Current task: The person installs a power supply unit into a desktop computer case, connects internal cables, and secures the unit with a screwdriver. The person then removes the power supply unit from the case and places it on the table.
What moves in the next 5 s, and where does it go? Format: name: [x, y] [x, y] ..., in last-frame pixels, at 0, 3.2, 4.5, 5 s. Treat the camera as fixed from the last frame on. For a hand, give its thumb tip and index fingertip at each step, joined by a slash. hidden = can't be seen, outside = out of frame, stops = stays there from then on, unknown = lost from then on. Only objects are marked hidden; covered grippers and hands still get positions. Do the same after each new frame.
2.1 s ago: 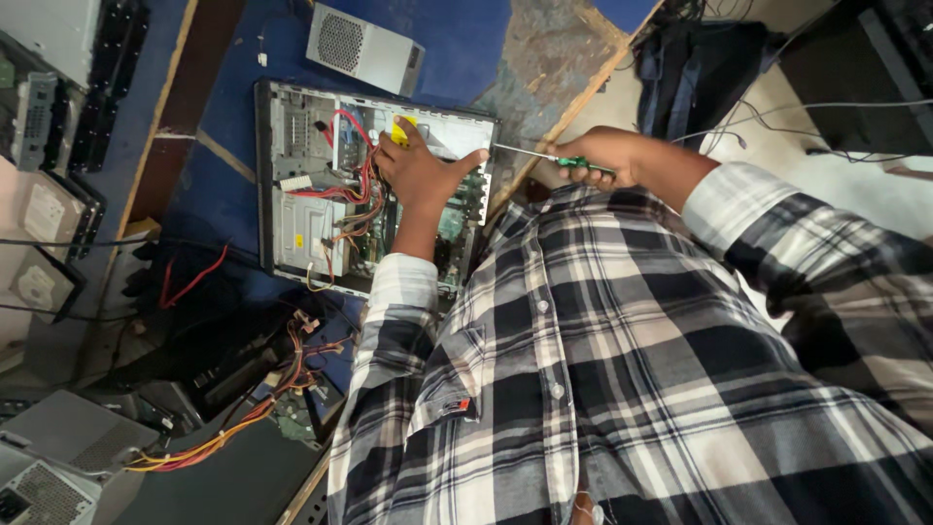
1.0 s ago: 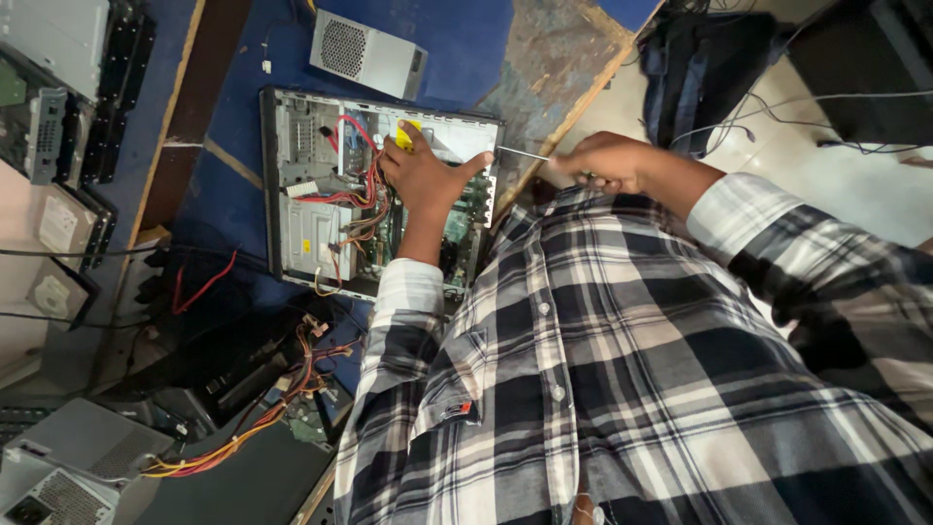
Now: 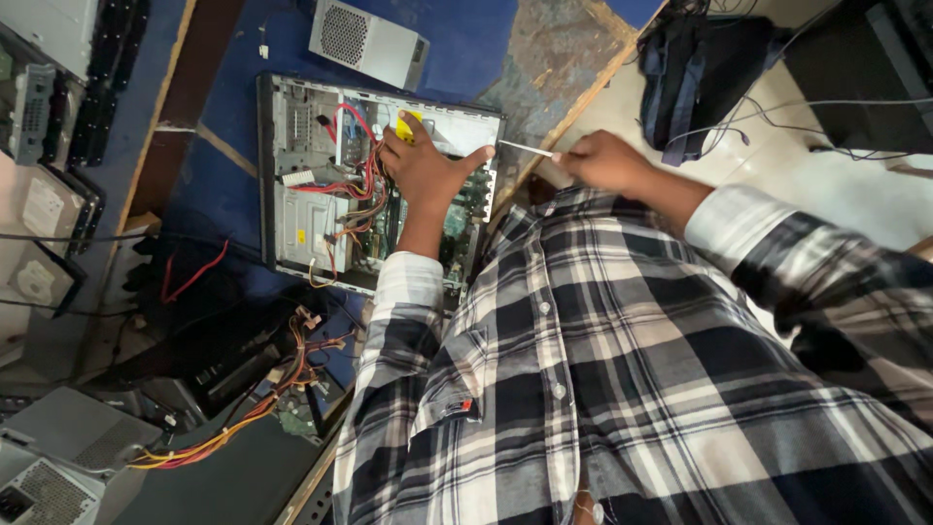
green-handled screwdriver: [554, 156] hidden [560, 184] [556, 196]
left hand: [492, 152]/[400, 115] [535, 220]/[520, 209] [495, 217]/[492, 207] [495, 219]/[496, 210]

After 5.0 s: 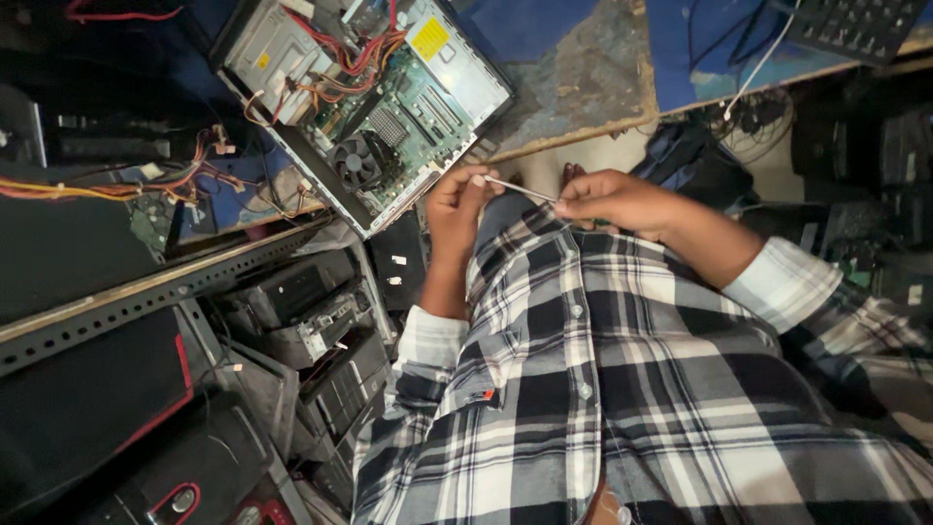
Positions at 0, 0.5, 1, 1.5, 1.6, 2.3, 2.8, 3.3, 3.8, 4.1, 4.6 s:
green-handled screwdriver: [545, 198] [536, 204] [537, 203] [533, 185] [533, 181] [518, 184] [510, 183] [502, 181] [501, 180] [502, 180] [509, 171]
left hand: [479, 179]/[485, 171] [486, 164]/[493, 157] [508, 150]/[515, 146] [513, 142]/[516, 122] [515, 144]/[516, 119] [504, 160]/[504, 126] [498, 165]/[498, 128] [493, 163]/[495, 130] [491, 166]/[494, 130] [492, 163]/[495, 130] [500, 154]/[503, 117]
right hand: [562, 211]/[554, 222] [543, 214]/[543, 229] [534, 211]/[539, 223] [526, 185]/[532, 191] [525, 183]/[532, 190] [512, 188]/[521, 194] [504, 186]/[510, 189] [499, 186]/[504, 192] [497, 183]/[499, 199] [499, 184]/[501, 200] [507, 178]/[511, 186]

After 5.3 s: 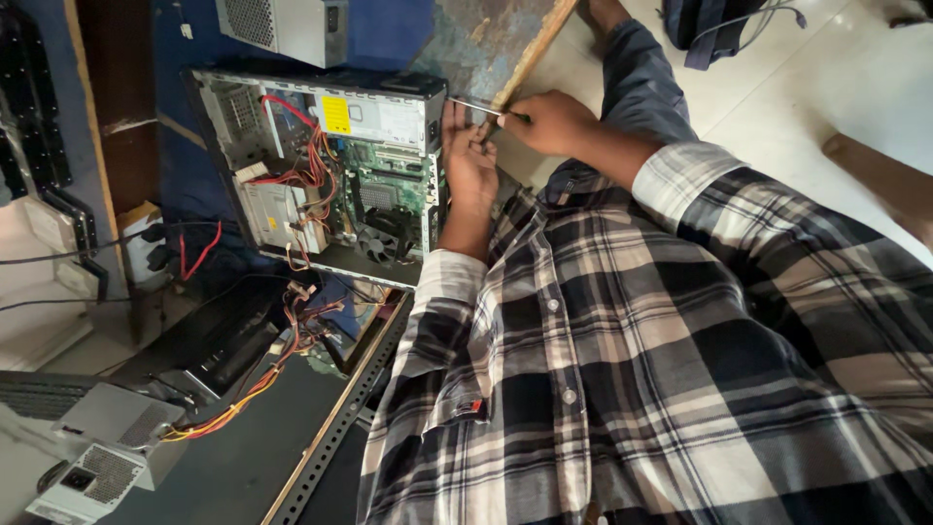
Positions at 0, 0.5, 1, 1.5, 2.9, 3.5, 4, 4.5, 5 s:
green-handled screwdriver: [501, 114] [509, 99] [514, 91] [511, 98] [523, 90] [509, 90] [517, 89] [524, 83] [524, 80]
left hand: [472, 117]/[447, 80] [472, 120]/[457, 87] [424, 123]/[326, 94] [431, 125]/[327, 85] [443, 114]/[337, 73] [437, 119]/[331, 75] [438, 117]/[330, 73] stops
right hand: [502, 123]/[515, 124] [518, 111]/[522, 98] [517, 101]/[531, 90] [514, 110]/[523, 97] [515, 82]/[539, 101] [506, 101]/[523, 104] [502, 99]/[521, 107] [513, 73]/[535, 102] [519, 78]/[536, 84]

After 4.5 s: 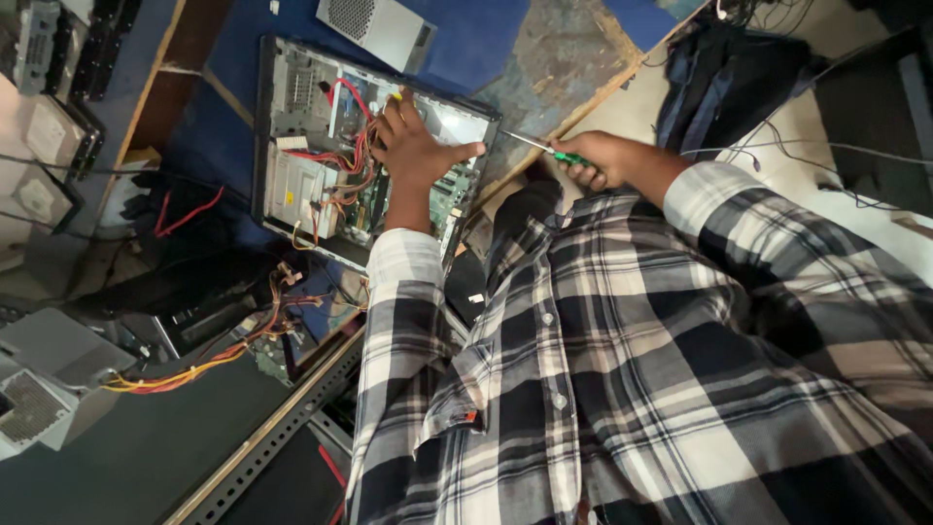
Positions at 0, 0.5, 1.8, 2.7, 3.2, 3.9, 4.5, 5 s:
right hand: [544, 139]/[556, 167] [549, 144]/[560, 153] [539, 153]/[555, 173] [541, 167]/[557, 163] [540, 163]/[552, 169] [540, 157]/[552, 155] [536, 170]/[552, 175] [541, 159]/[547, 160]

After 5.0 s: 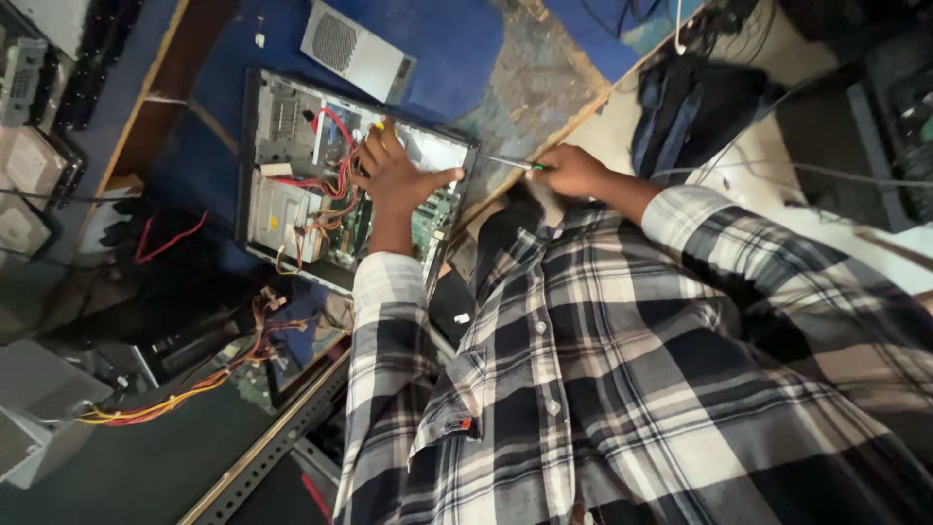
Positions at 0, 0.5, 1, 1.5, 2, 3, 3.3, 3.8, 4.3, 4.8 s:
green-handled screwdriver: [531, 166] [573, 18] outside outside [564, 15] [491, 227] [505, 257] [522, 246] [543, 225] [528, 206]
left hand: [465, 175]/[381, 117] [465, 182]/[417, 168] [460, 222]/[446, 215] [486, 215]/[477, 207] [496, 193]/[504, 178] [463, 226]/[459, 213] [457, 243]/[450, 237] [466, 232]/[462, 228] [486, 194]/[485, 188] [481, 170]/[483, 164]
right hand: [528, 176]/[533, 177] [583, 53]/[593, 16] unknown

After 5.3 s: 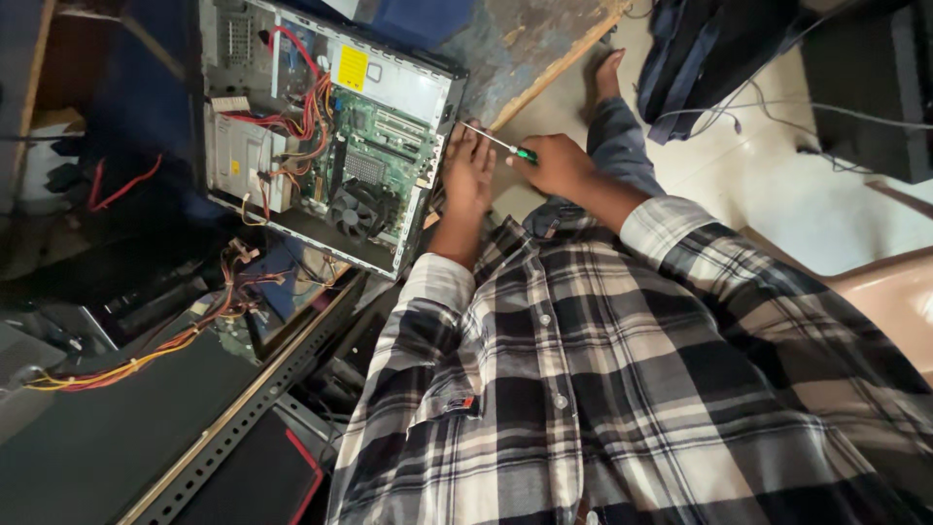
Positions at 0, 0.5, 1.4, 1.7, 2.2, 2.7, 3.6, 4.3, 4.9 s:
green-handled screwdriver: [510, 147] [506, 152] [496, 150] [497, 153] [491, 138] [498, 133] [497, 136] stops
left hand: [470, 122]/[462, 100] [471, 130]/[461, 102] [463, 129]/[449, 105] [474, 114]/[471, 106] [476, 128]/[479, 128] [411, 106]/[336, 43] [422, 120]/[337, 48] stops
right hand: [506, 162]/[527, 161] [501, 163]/[521, 167] [490, 158]/[506, 169] [491, 142]/[498, 172] [502, 140]/[516, 154] [505, 149]/[516, 139] [515, 152]/[510, 138] [500, 147]/[515, 141] [502, 151]/[521, 155]

